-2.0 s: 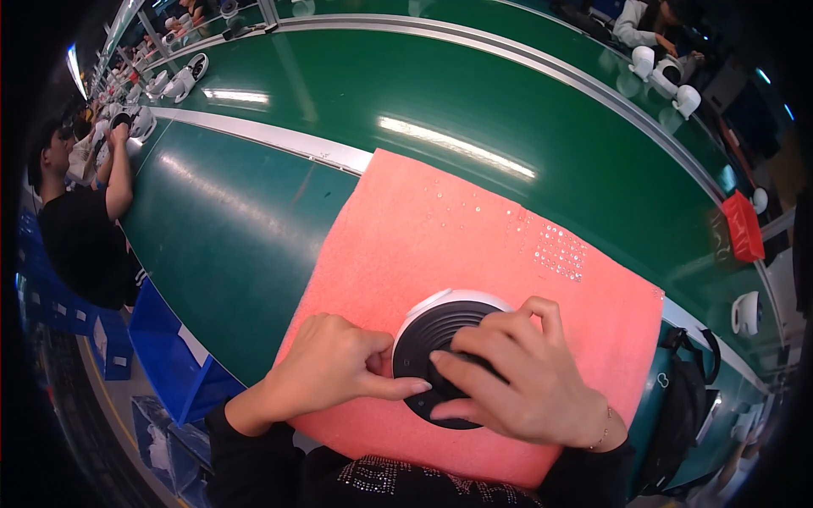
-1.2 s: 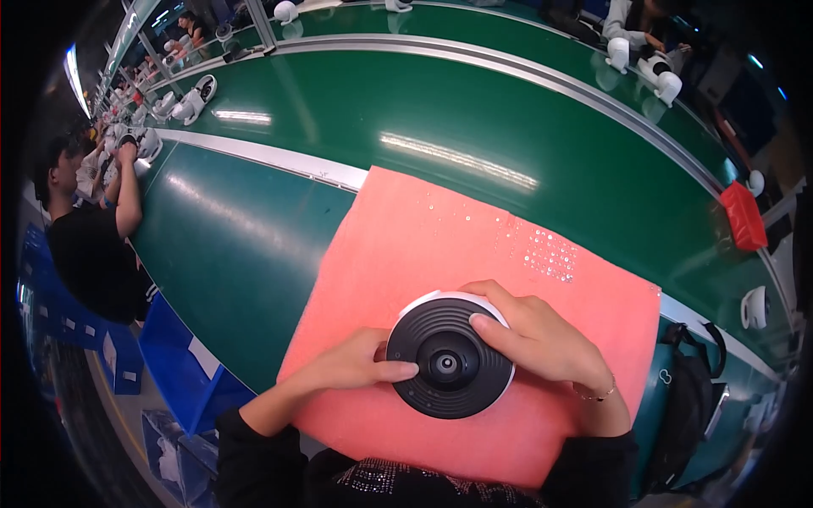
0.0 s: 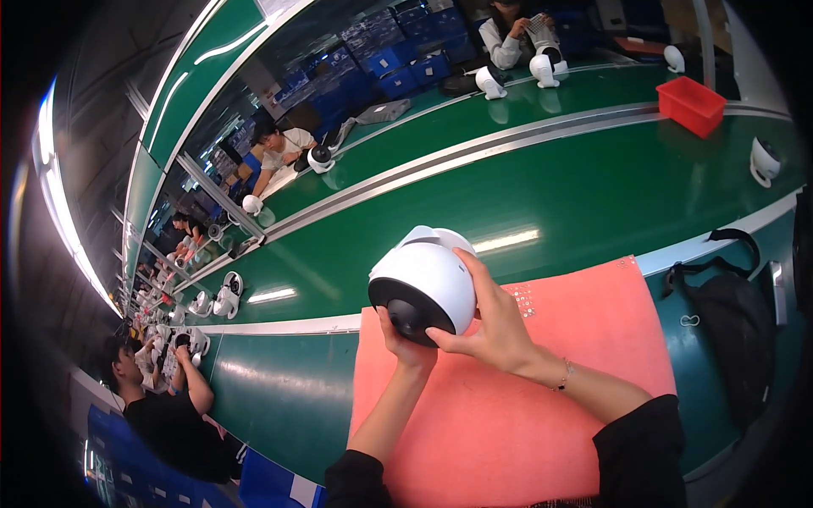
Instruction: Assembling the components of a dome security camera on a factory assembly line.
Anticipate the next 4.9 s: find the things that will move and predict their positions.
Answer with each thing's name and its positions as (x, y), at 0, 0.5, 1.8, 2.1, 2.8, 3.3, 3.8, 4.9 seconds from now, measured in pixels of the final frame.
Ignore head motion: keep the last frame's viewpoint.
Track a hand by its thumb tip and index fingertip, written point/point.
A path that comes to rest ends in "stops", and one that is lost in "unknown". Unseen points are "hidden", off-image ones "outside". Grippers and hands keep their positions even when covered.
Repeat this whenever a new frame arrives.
assembled white dome camera with black face: (423, 286) (509, 238) (570, 210) (570, 210) (616, 201) (586, 238) (572, 202) (691, 183)
left hand: (373, 307)/(396, 277) (493, 325)/(473, 296) (518, 360)/(519, 341) (514, 367)/(516, 352) (517, 361)/(525, 338) (518, 359)/(524, 337) (522, 360)/(528, 337) (527, 356)/(535, 335)
right hand: (433, 335)/(462, 253) (534, 221)/(518, 235) (490, 288)/(495, 264) (479, 332)/(474, 321) (617, 199)/(644, 179) (639, 267)/(615, 178) (602, 204)/(605, 173) (542, 278)/(544, 269)

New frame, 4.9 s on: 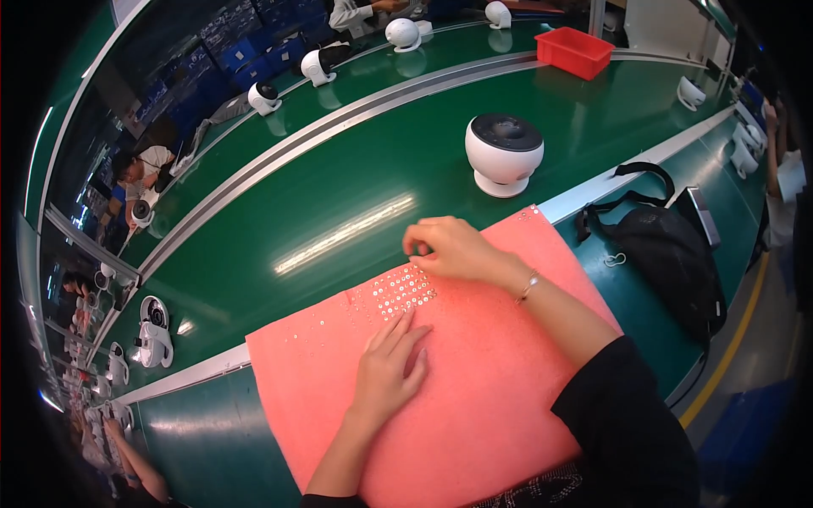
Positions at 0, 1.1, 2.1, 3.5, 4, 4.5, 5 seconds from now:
white camera base with lens and motor: (154, 345) (154, 345) (154, 345) (207, 312) (223, 290) (303, 264) (410, 387)
white camera cover with black ringed face: (154, 312) (154, 312) (154, 312) (203, 272) (251, 242) (375, 264) (418, 369)
left hand: (423, 353)/(425, 328) (429, 349)/(427, 324) (436, 346)/(436, 322) (203, 333)/(210, 331) (199, 315)/(210, 315) (249, 261)/(267, 267) (433, 330)/(447, 317)
right hand: (416, 260)/(416, 249) (419, 318)/(403, 302) (428, 312)/(417, 299) (462, 283)/(455, 282) (460, 279)/(445, 271) (463, 289)/(444, 292) (471, 301)/(453, 294)

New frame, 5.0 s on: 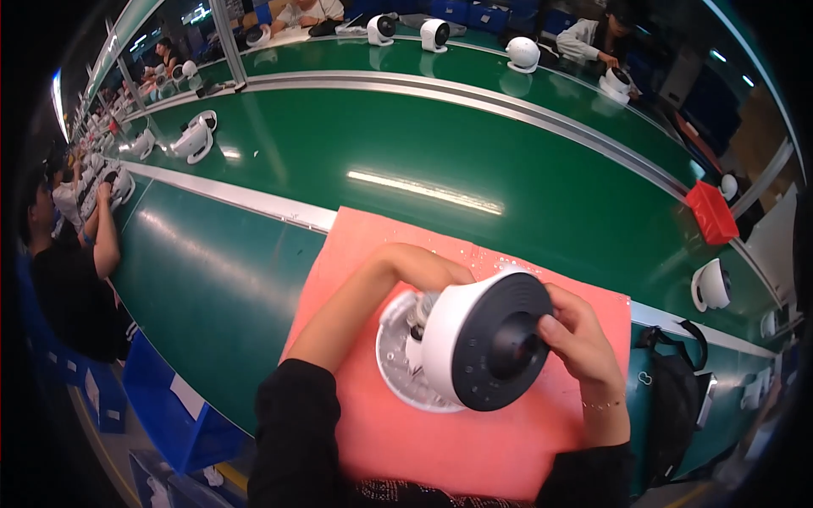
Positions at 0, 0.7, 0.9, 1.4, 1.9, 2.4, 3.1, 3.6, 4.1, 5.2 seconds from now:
white camera cover with black ringed face: (489, 339) (444, 397) (446, 407) (424, 414) (452, 473) (448, 474) (438, 432) (451, 436) (445, 458) (426, 478)
left hand: (469, 316)/(481, 316) (391, 456)/(380, 390) (417, 462)/(390, 388) (405, 451)/(374, 388) (400, 486)/(406, 439) (395, 484)/(405, 443) (382, 451)/(366, 381) (369, 437)/(348, 376) (374, 393)/(379, 360) (374, 482)/(376, 448)
right hand: (536, 318)/(521, 303) (492, 388)/(496, 342) (484, 428)/(503, 366) (467, 455)/(483, 364) (494, 480)/(495, 438) (478, 504)/(477, 451) (469, 452)/(470, 373) (440, 459)/(464, 345) (465, 427)/(457, 337) (460, 498)/(465, 448)

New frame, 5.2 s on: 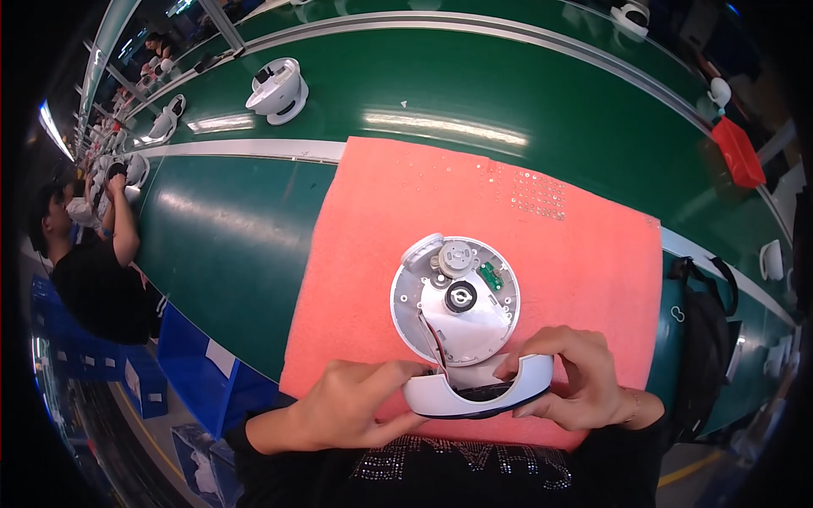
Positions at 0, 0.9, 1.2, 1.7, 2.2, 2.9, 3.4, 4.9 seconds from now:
white camera cover with black ringed face: (479, 390) (465, 375) (433, 379) (416, 354) (408, 328) (389, 283) (379, 289) (359, 396)
left hand: (420, 409)/(423, 369) (419, 407)/(404, 367) (389, 407)/(372, 368) (374, 393)/(354, 350) (367, 373)/(358, 330) (341, 302)/(355, 299) (357, 354)/(344, 284) (317, 415)/(298, 366)
right hand: (511, 418)/(516, 359) (489, 397)/(499, 327) (483, 409)/(462, 331) (465, 403)/(462, 290) (456, 381)/(455, 238) (424, 348)/(445, 197) (412, 362)/(440, 200) (401, 444)/(400, 318)

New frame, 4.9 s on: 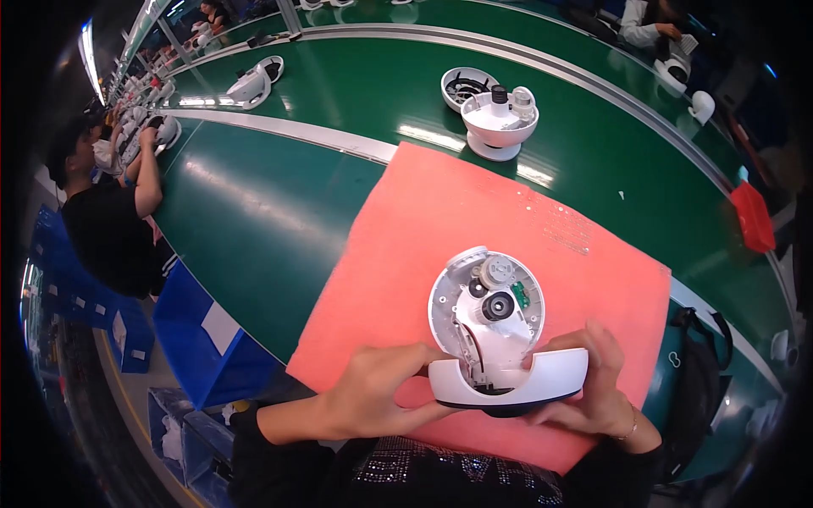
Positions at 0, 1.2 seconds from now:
white camera cover with black ringed face: (508, 384) (477, 298)
left hand: (454, 403)/(448, 362) (447, 314)/(401, 307)
right hand: (523, 421)/(567, 327) (514, 251)/(532, 274)

